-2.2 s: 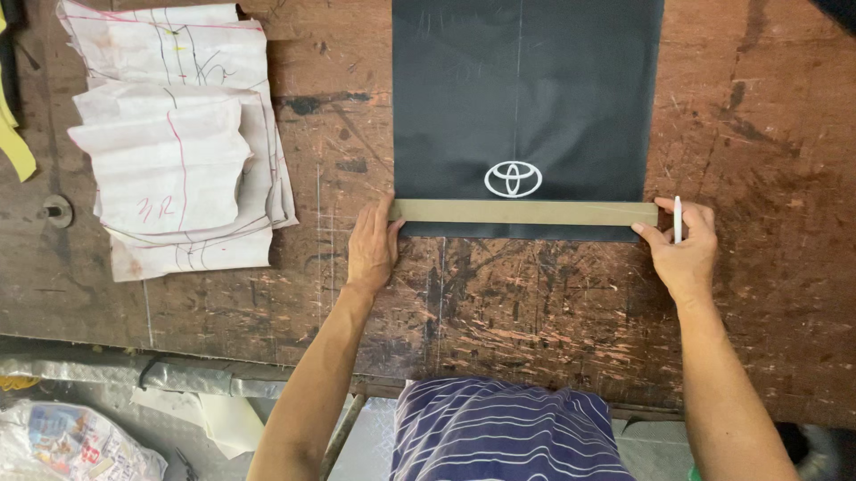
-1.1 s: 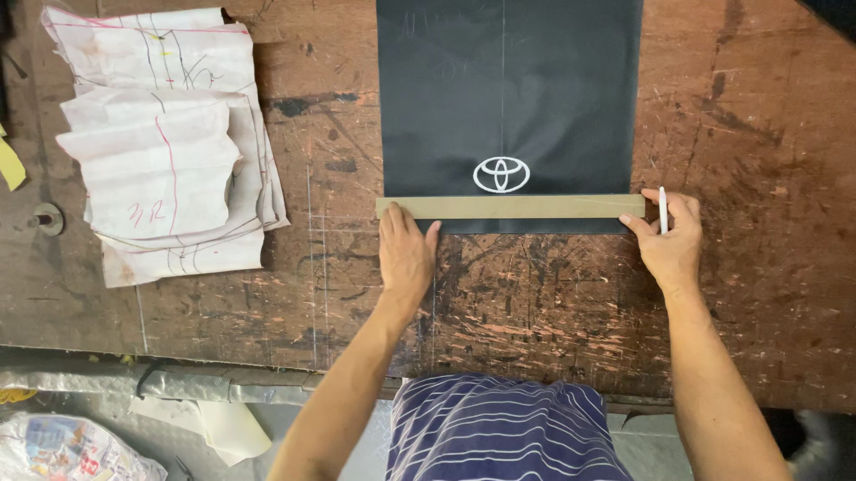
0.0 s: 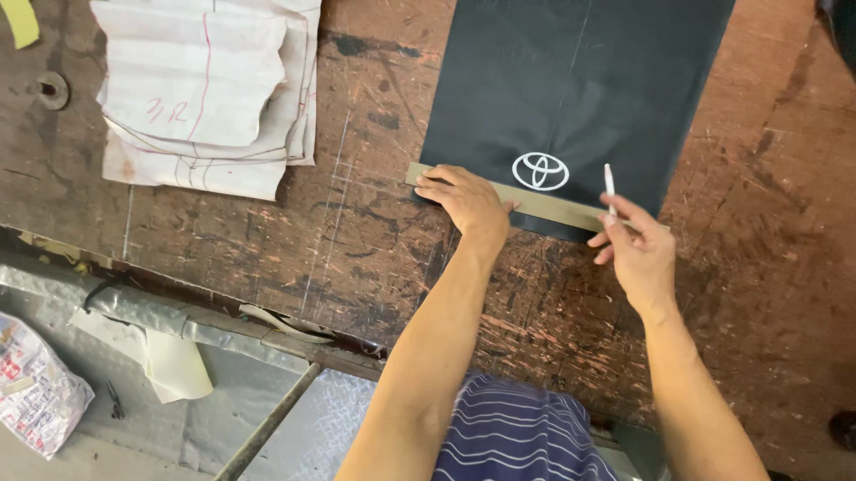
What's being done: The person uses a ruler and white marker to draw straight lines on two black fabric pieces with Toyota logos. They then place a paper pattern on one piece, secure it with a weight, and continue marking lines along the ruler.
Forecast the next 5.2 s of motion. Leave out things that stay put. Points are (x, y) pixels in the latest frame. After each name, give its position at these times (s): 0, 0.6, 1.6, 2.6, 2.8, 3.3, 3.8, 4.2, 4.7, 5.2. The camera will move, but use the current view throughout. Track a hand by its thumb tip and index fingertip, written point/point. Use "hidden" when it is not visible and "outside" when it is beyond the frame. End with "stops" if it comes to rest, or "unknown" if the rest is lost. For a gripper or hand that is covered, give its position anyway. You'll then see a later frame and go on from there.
short tan ruler: (532, 203) (526, 205) (527, 207) (581, 223) (584, 224) (570, 220) (553, 216) (566, 229) stops
white marker pencil: (610, 191) (539, 260) (558, 257) (593, 273) (654, 283) (700, 304) (628, 208) (525, 181) (514, 174) (787, 254)
left hand: (513, 204)/(443, 169) (490, 177)/(442, 149) (488, 177)/(438, 132) (547, 220)/(641, 241) (546, 214)/(644, 241) (590, 209)/(653, 225) (559, 275)/(584, 224) (585, 280)/(601, 248) (593, 281)/(609, 246) (597, 273)/(619, 235)
right hand: (607, 217)/(605, 193) (518, 246)/(504, 228) (546, 249)/(542, 231) (577, 257)/(583, 241) (630, 266)/(632, 256) (689, 285)/(693, 269) (607, 204)/(601, 194) (503, 185)/(494, 179) (498, 185)/(487, 180) (761, 261)/(746, 249)

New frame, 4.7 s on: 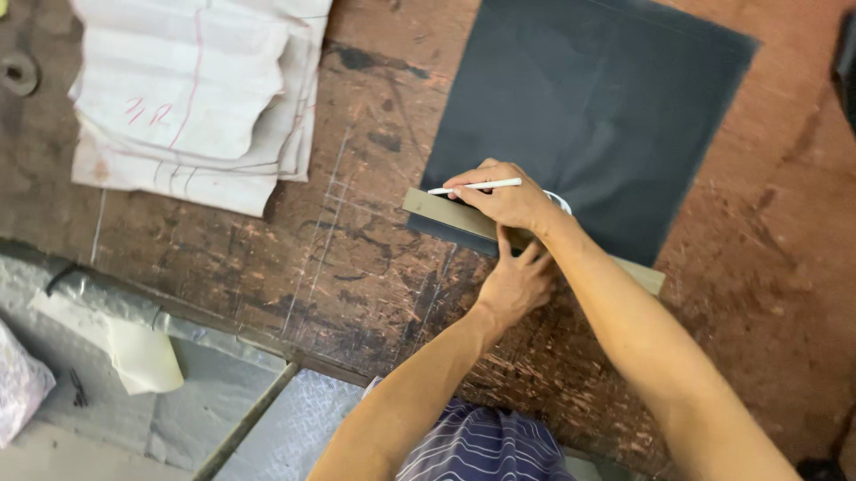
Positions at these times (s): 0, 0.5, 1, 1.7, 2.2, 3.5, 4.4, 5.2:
short tan ruler: (527, 238) (524, 241) (531, 241) (516, 242) (532, 195) outside (611, 330) (649, 297)
white marker pencil: (475, 186) (724, 284) (640, 246) (591, 186) (608, 263) outside (691, 411) (755, 373)
black fabric piece with Toyota logo: (583, 131) (583, 131) (583, 131) (583, 131) (583, 131) (583, 131) (399, 35) (502, 88)
black fabric piece with Toyota logo: (847, 67) (847, 67) (847, 67) (847, 67) (847, 67) outside (739, 221) (739, 221)
left hand: (546, 295)/(564, 262) (551, 288)/(574, 253) (559, 290)/(580, 255) (549, 294)/(569, 258) (485, 255)/(481, 229) (670, 223)/(708, 216) (415, 111)/(418, 54) (562, 248)/(575, 232)
right hand: (459, 196)/(449, 188) (700, 288)/(688, 275) (635, 259)/(646, 260) (564, 190)/(563, 174) (580, 276)/(595, 268) (813, 373)/outside (656, 411)/(677, 379) (722, 369)/(745, 354)

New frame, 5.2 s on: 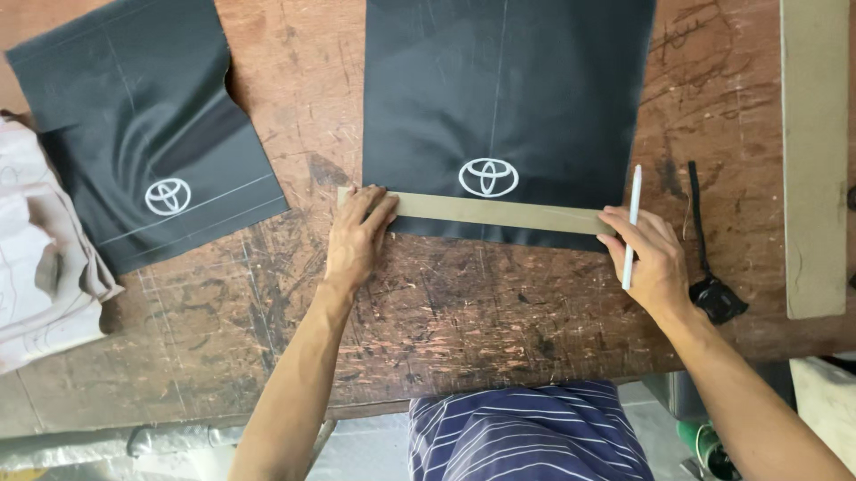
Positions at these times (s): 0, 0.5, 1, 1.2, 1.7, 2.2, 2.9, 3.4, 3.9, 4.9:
short tan ruler: (487, 212) (484, 213) (484, 211) (486, 211) (486, 216) (492, 255) stops
white marker pencil: (631, 227) (634, 226) (644, 214) (638, 210) (647, 197) (651, 212) (638, 249) stops
black fabric piece with Toyota logo: (500, 107) (500, 107) (500, 107) (496, 97) (493, 103) (478, 140) (478, 151) stops
left hand: (392, 212)/(393, 194) (397, 217)/(383, 187) (372, 200)/(337, 181) (375, 196)/(358, 181) (368, 190)/(358, 192) (378, 251)/(368, 247) (398, 274)/(384, 249) stops
right hand: (604, 239)/(607, 215) (605, 239)/(608, 219) (600, 232)/(617, 203) (593, 226)/(611, 198) (606, 201)/(623, 180) (616, 220)/(627, 201) (606, 261)/(609, 236) (608, 256)/(611, 234) stops

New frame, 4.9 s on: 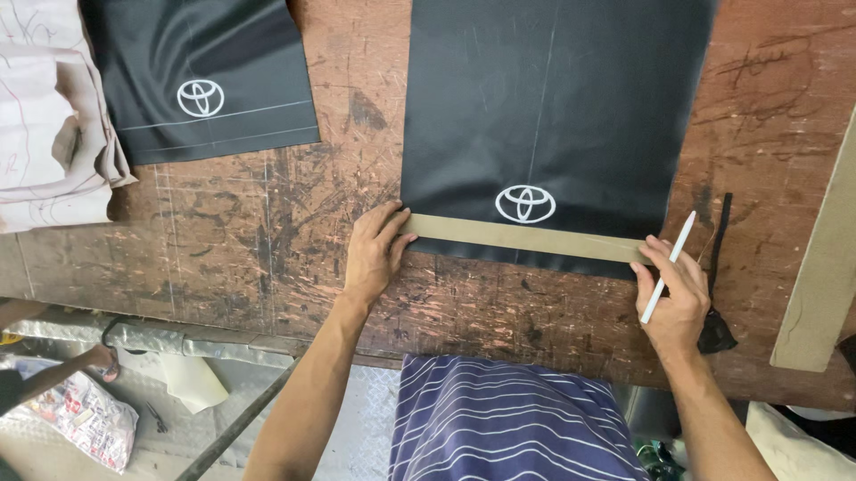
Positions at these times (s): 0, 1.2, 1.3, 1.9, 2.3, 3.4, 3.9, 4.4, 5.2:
white marker pencil: (669, 266) (671, 267) (671, 267) (670, 268) (670, 268) (672, 268) (677, 266) (672, 236) (437, 192)
left hand: (413, 235)/(405, 211) (413, 238)/(405, 211) (413, 238)/(405, 211) (412, 237)/(405, 211) (414, 235)/(407, 211) (472, 263)/(457, 218) (471, 264)/(455, 220) (509, 254)/(453, 219) (531, 245)/(457, 219)
right hand: (637, 265)/(645, 248) (637, 267)/(645, 250) (637, 267)/(645, 250) (636, 267)/(645, 251) (637, 267)/(647, 250) (642, 265)/(649, 255) (644, 266)/(651, 253) (651, 234)/(649, 211) (424, 201)/(415, 196)

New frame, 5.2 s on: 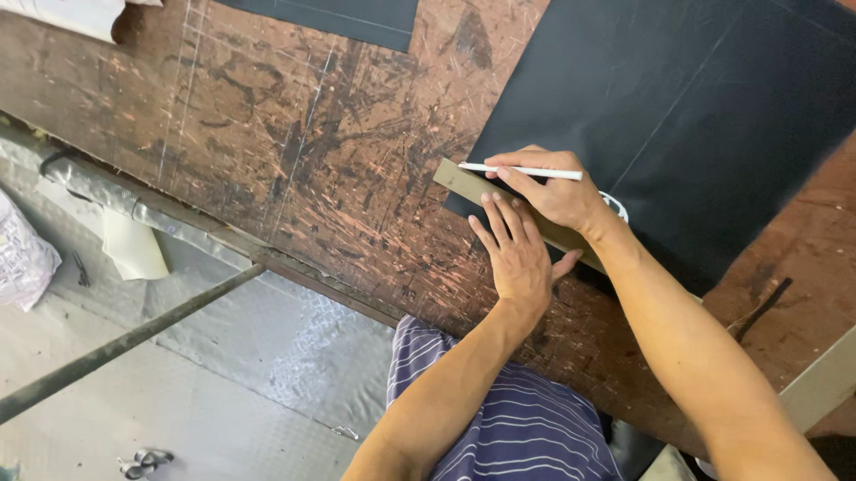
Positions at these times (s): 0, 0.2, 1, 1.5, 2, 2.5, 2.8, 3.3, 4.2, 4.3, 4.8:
short tan ruler: (562, 235) (560, 236) (560, 243) (553, 235) (564, 234) (579, 230) (582, 230) (574, 226) (583, 238) (591, 239) (573, 236)
white marker pencil: (522, 170) (516, 170) (687, 262) (465, 122) (702, 251) (628, 308) (587, 292) (523, 239) (716, 380) (713, 372) (684, 360)
left hand: (578, 254)/(512, 201) (580, 252)/(512, 201) (580, 257)/(511, 206) (580, 256)/(513, 202) (584, 247)/(514, 193) (570, 220)/(518, 179) (566, 201)/(531, 171) (555, 197)/(517, 167) (616, 233)/(664, 226) (633, 261)/(692, 287) (626, 269)/(673, 291)
right hand: (503, 174)/(493, 164) (495, 172)/(484, 161) (677, 279)/(682, 287) (445, 136)/(439, 136) (670, 256)/(651, 247) (622, 313)/(616, 286) (564, 283)/(567, 256) (523, 277)/(530, 260) (716, 371)/(729, 359) (706, 366)/(720, 357) (698, 343)/(712, 335)

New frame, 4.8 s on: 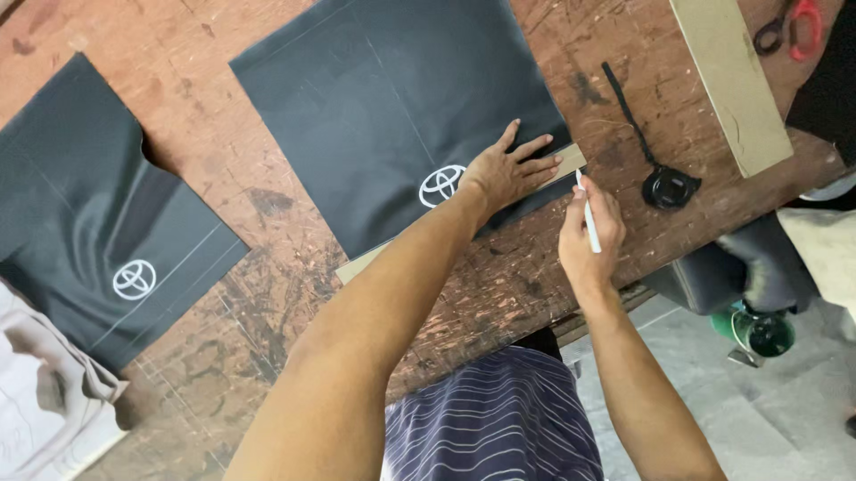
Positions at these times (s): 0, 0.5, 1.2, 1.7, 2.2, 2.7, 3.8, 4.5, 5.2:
short tan ruler: (461, 214) (454, 227) (460, 248) (592, 30) hidden hidden hidden hidden (543, 54)
white marker pencil: (588, 211) (599, 208) (517, 215) (706, 84) (582, 79) hidden hidden hidden (456, 111)
small white paper pattern marked 3R in red: (24, 401) (24, 401) (24, 401) (24, 401) (24, 401) (24, 401) outside outside outside
white paper pattern with black lines marked FR: hidden hidden outside outside outside outside outside (33, 367) (88, 273)
left hand: (514, 195)/(558, 172) (511, 205)/(555, 181) (389, 302)/(361, 270) (376, 272)/(368, 260) (394, 261)/(395, 260) (117, 382)/(55, 400) outside (36, 432)/(20, 433) (287, 258)/(224, 225)
right hand: (580, 193)/(583, 178) (579, 205)/(565, 196) (501, 241)/(493, 206) (660, 92)/(663, 82) (576, 92)/(556, 64) (458, 130)/(442, 107) (139, 350)/(156, 352) (214, 259)/(221, 244) (443, 167)/(459, 122)

